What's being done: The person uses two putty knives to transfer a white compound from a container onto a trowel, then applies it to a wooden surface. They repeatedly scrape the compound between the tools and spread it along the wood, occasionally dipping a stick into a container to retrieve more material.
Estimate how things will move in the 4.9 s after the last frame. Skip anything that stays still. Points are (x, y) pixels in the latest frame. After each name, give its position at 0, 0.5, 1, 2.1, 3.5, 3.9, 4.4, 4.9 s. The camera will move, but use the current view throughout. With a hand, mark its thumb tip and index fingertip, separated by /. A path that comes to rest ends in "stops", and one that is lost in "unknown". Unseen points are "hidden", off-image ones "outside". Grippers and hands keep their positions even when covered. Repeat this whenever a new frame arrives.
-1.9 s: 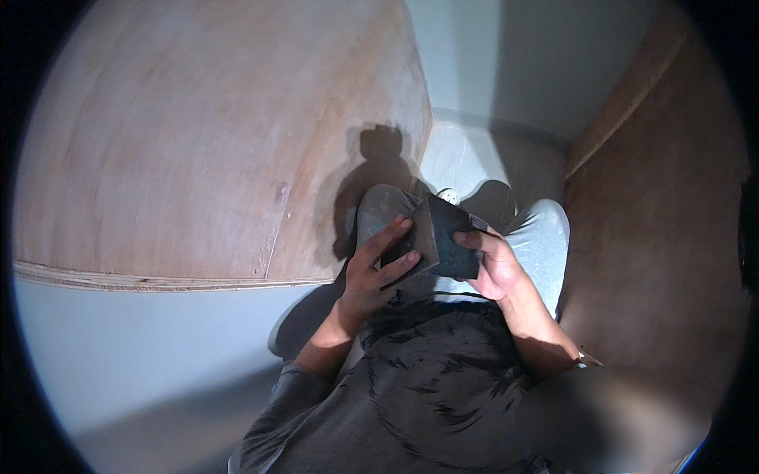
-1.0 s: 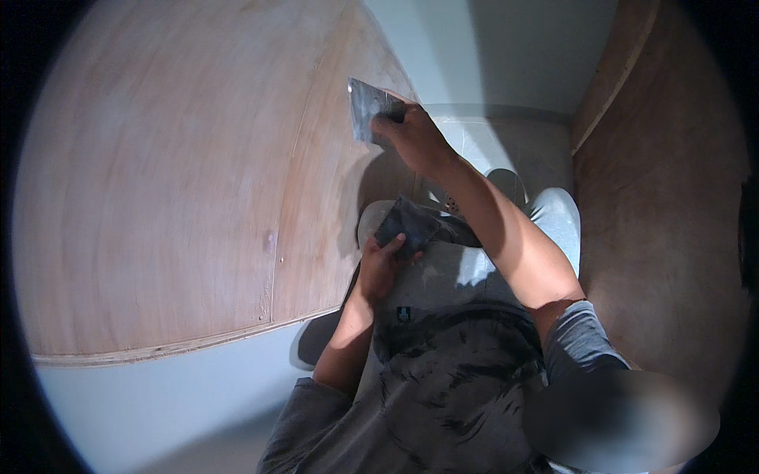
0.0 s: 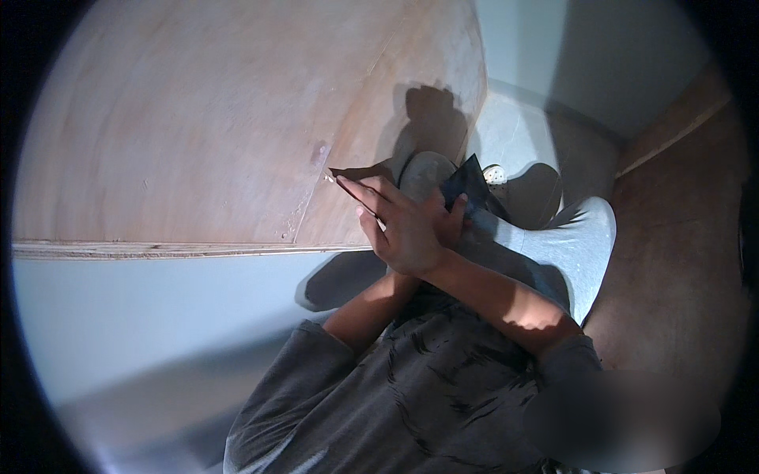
rectangular steel putty scraper: (465, 187) (471, 188) (465, 187) (481, 198) (518, 237) (507, 195) (519, 201) (520, 203)
rectangular steel putty scraper: (356, 198) (334, 213) (361, 219) (549, 206) (565, 283) (570, 239) (576, 244) (574, 236)
left hand: (464, 197)/(455, 198) (466, 197)/(462, 196) (461, 200)/(436, 192) (446, 180)/(471, 165) (503, 209)/(526, 218) (468, 200)/(484, 173) (486, 216)/(495, 170) (509, 220)/(515, 177)
right hand: (364, 209)/(349, 176) (337, 239)/(336, 179) (378, 237)/(339, 210) (546, 253)/(557, 201) (572, 251)/(559, 243) (581, 252)/(593, 221) (581, 251)/(603, 205) (582, 241)/(600, 196)

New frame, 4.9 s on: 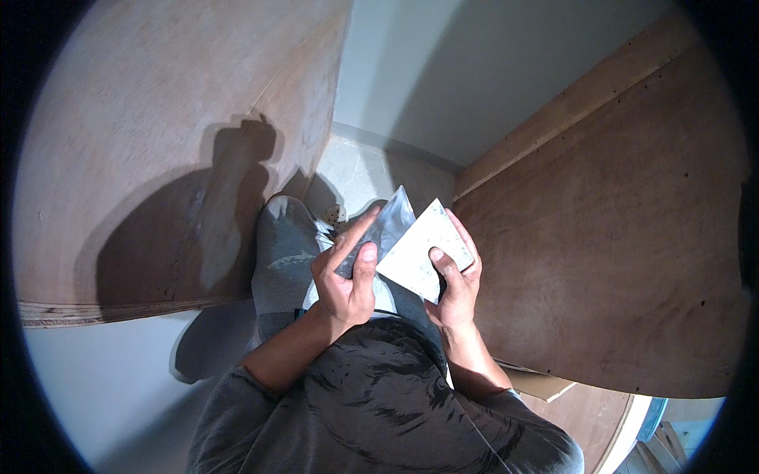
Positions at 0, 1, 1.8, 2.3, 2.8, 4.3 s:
rectangular steel putty scraper: (379, 231) (367, 240) (388, 270) (394, 249) (409, 235) (414, 241)
rectangular steel putty scraper: (426, 251) (450, 248) (438, 249) (488, 239) (481, 223) (455, 240)
left hand: (374, 247)/(371, 210) (345, 224)/(358, 224) (393, 275)/(395, 292) (375, 246)/(401, 256) (396, 231)/(389, 212) (416, 241)/(406, 223)
right hand: (436, 253)/(444, 214) (465, 249)/(465, 210) (445, 250)/(441, 211) (500, 245)/(503, 208) (489, 235)/(493, 213) (465, 266)/(452, 232)

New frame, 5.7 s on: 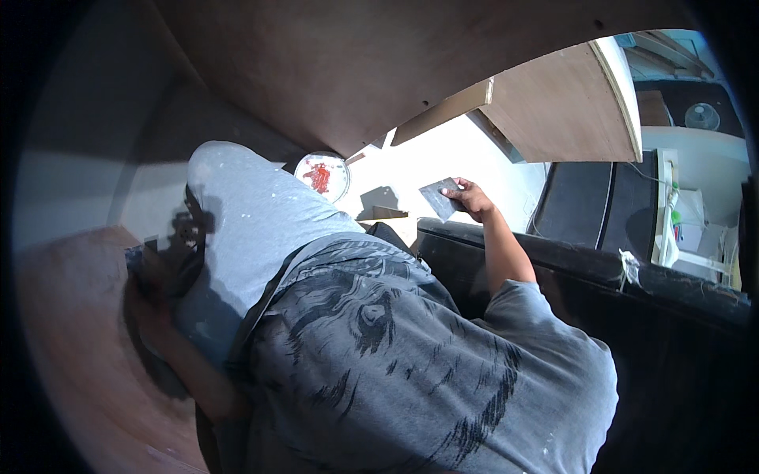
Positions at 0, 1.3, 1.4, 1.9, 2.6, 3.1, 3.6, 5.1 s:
rectangular steel putty scraper: (134, 261) (135, 291) (134, 292) (134, 292) (135, 290) (118, 274) (146, 200) (140, 170)
rectangular steel putty scraper: (442, 198) (412, 209) (414, 207) (419, 193) (407, 193) (412, 177) (412, 191) (420, 227)
round white lid with red paste: (321, 177) (321, 177) (321, 177) (321, 177) (321, 177) (321, 177) (321, 177) (365, 193)
left hand: (131, 282)/(135, 273) (131, 298)/(133, 292) (130, 298)/(133, 292) (129, 300)/(131, 294) (130, 299)/(133, 292) (120, 290)/(122, 277) (133, 209)/(139, 203) (131, 168)/(135, 168)
right hand: (440, 189)/(441, 185) (411, 207)/(410, 206) (416, 206)/(416, 205) (416, 182)/(416, 180) (408, 187)/(402, 176) (420, 174)/(413, 173) (418, 177)/(413, 178) (399, 206)/(401, 208)

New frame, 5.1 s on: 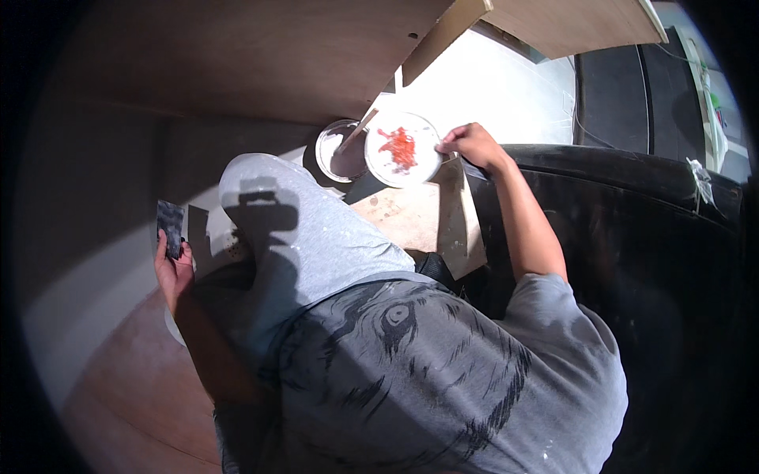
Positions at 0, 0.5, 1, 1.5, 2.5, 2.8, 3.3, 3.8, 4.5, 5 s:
rectangular steel putty scraper: (170, 229) (168, 230) (283, 118) (292, 137) (330, 143) (340, 147) (334, 136) (331, 134) (327, 136) (324, 132)
rectangular steel putty scraper: (473, 167) (422, 157) (382, 150) (379, 169) (501, 208) (503, 216) (491, 216) (506, 225) (503, 201) (382, 169)
round white lid with red paste: (402, 149) (444, 191) (454, 186) stops
wooden stirring stick: (357, 130) (357, 130) (361, 137) (352, 134) (422, 160) (420, 172) (407, 162) (418, 170) (417, 152) (368, 148)
left hand: (160, 232)/(164, 229) (157, 235)/(160, 229) (262, 104)/(265, 105) (281, 128)/(286, 126) (322, 126)/(326, 123) (325, 123)/(334, 127) (317, 122)/(323, 126) (311, 121)/(318, 125) (310, 123)/(316, 120) (302, 121)/(310, 118)
right hand: (442, 151)/(446, 152) (460, 160)/(469, 145) (372, 120)/(371, 127) (351, 134)/(369, 137) (463, 140)/(453, 143) (471, 147)/(454, 148) (464, 160)/(451, 151) (472, 169)/(459, 160) (476, 137)/(462, 137) (367, 139)/(379, 144)

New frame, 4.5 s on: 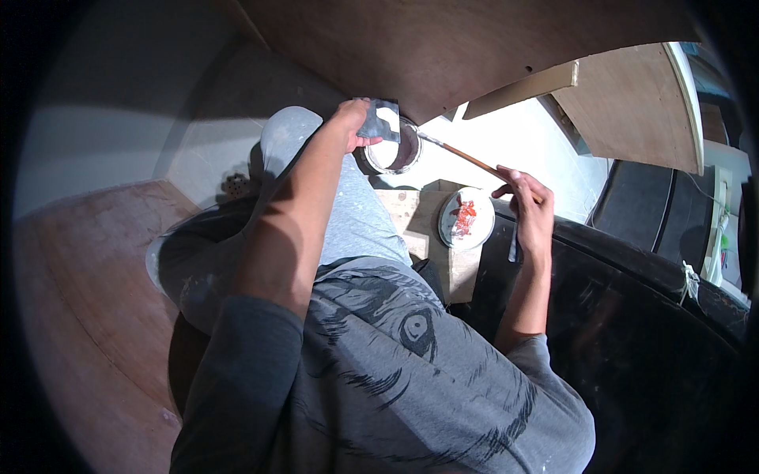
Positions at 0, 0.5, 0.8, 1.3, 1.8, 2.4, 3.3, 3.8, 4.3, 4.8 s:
rectangular steel putty scraper: (515, 239) (409, 176) (459, 205) (519, 245) (516, 244) (515, 245) (507, 250) (532, 255) (529, 252) (527, 249)
wooden stirring stick: (466, 156) (408, 149) (432, 155) (467, 166) (459, 158) (466, 159) (455, 161) (470, 166) (486, 167) (485, 169)
left hand: (371, 103)/(376, 103) (365, 97)/(372, 99) (372, 104)/(377, 109) (376, 109)/(377, 116) (379, 109)/(387, 116) (379, 109)/(387, 117) (379, 109)/(383, 117) (375, 109)/(381, 117) (378, 110)/(382, 117) (371, 109)/(376, 116)
right hand: (514, 173)/(500, 170) (409, 144)/(417, 153) (453, 151)/(448, 158) (514, 178)/(500, 178) (516, 176)/(501, 172) (515, 177)/(501, 173) (498, 186)/(486, 177) (521, 196)/(509, 188) (537, 188)/(521, 184) (523, 182)/(506, 179)

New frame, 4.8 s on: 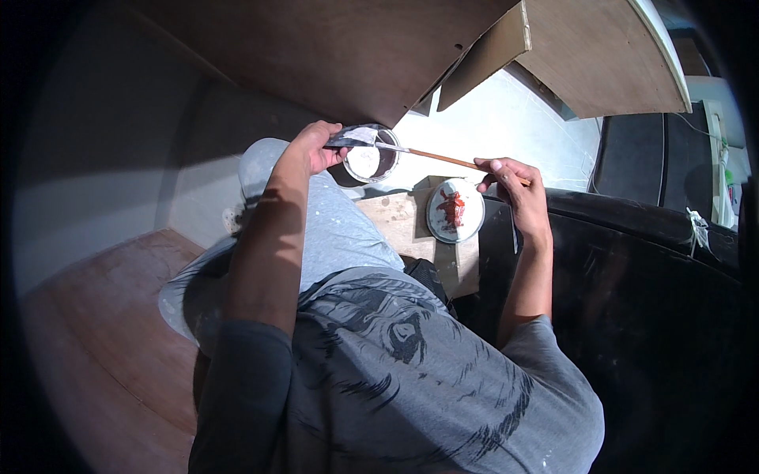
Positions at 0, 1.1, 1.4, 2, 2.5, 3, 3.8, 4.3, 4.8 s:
rectangular steel putty scraper: (351, 139) (355, 129) stops
rectangular steel putty scraper: (515, 229) (485, 214) (504, 221) (486, 220) (499, 225) (510, 228) (515, 226) stops
wooden stirring stick: (445, 159) (416, 136) (437, 141) (411, 129) (428, 141) (436, 143) (445, 140) (443, 147) (447, 136)
left hand: (338, 124)/(344, 129) (341, 118)/(349, 117) stops
right hand: (495, 161)/(479, 163) (487, 159)/(464, 155) (508, 168)/(487, 164) (485, 163)/(464, 154) (492, 175)/(478, 163) (508, 178)/(493, 167) (517, 175)/(501, 165) stops

